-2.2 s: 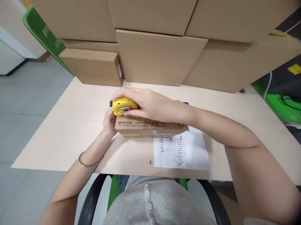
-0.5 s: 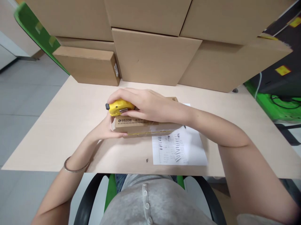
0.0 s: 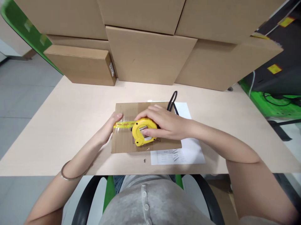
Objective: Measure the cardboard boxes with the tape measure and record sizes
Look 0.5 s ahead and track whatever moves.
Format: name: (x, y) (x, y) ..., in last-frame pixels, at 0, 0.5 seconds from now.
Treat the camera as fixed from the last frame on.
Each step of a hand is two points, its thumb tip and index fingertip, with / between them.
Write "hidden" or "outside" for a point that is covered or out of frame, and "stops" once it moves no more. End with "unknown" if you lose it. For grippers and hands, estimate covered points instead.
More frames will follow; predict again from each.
right hand: (139, 135)/(135, 123) (177, 117)/(189, 126)

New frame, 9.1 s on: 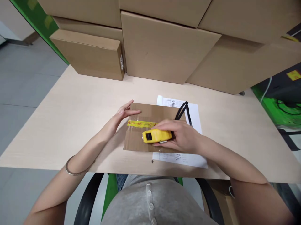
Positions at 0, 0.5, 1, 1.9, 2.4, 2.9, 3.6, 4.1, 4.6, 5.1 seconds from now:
small taped SF cardboard box: (154, 127) (154, 127) (154, 127) (154, 127) (154, 127) (154, 127) (154, 127) (154, 127) (154, 127) (160, 120)
yellow tape measure: (157, 136) (151, 119) (201, 126) (170, 115) (178, 140) (175, 108) (171, 95) (176, 123) (193, 127) (212, 131)
left hand: (124, 109)/(138, 107) (131, 120)/(138, 112) (130, 119)/(137, 111) (139, 130)/(142, 110) (151, 148)/(159, 147) (153, 156)/(179, 151) (153, 154)/(178, 152) (149, 147)/(169, 147) (125, 108)/(130, 107) (127, 110)/(127, 105)
right hand: (153, 145)/(148, 130) (148, 127)/(141, 111) (196, 132)/(196, 120) (170, 126)/(167, 111) (180, 155)/(175, 134) (178, 123)/(172, 110) (172, 103)/(170, 91) (181, 134)/(175, 119) unknown

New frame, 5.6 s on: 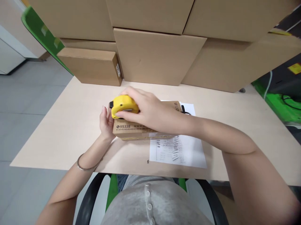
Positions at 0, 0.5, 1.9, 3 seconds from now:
yellow tape measure: (124, 106) (191, 107) (134, 106) (147, 125)
black pen: (183, 110) (183, 110) (183, 110) (188, 117)
left hand: (104, 105)/(118, 105) (119, 114)/(121, 108) (123, 117)/(125, 109) (129, 114)/(133, 111)
right hand: (120, 113)/(121, 105) (184, 114)/(180, 103) (124, 114)/(129, 100) (186, 117)/(189, 127)

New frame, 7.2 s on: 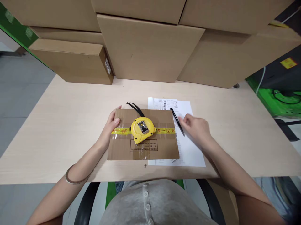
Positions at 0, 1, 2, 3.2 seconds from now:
yellow tape measure: (142, 129) (115, 129) (190, 125) (169, 148)
left hand: (119, 118)/(121, 108) (100, 117)/(119, 111) (116, 128)/(122, 116) (147, 168)/(145, 156)
right hand: (180, 117)/(186, 125) (111, 136)/(100, 125) (182, 135)/(185, 115) (170, 160)/(160, 145)

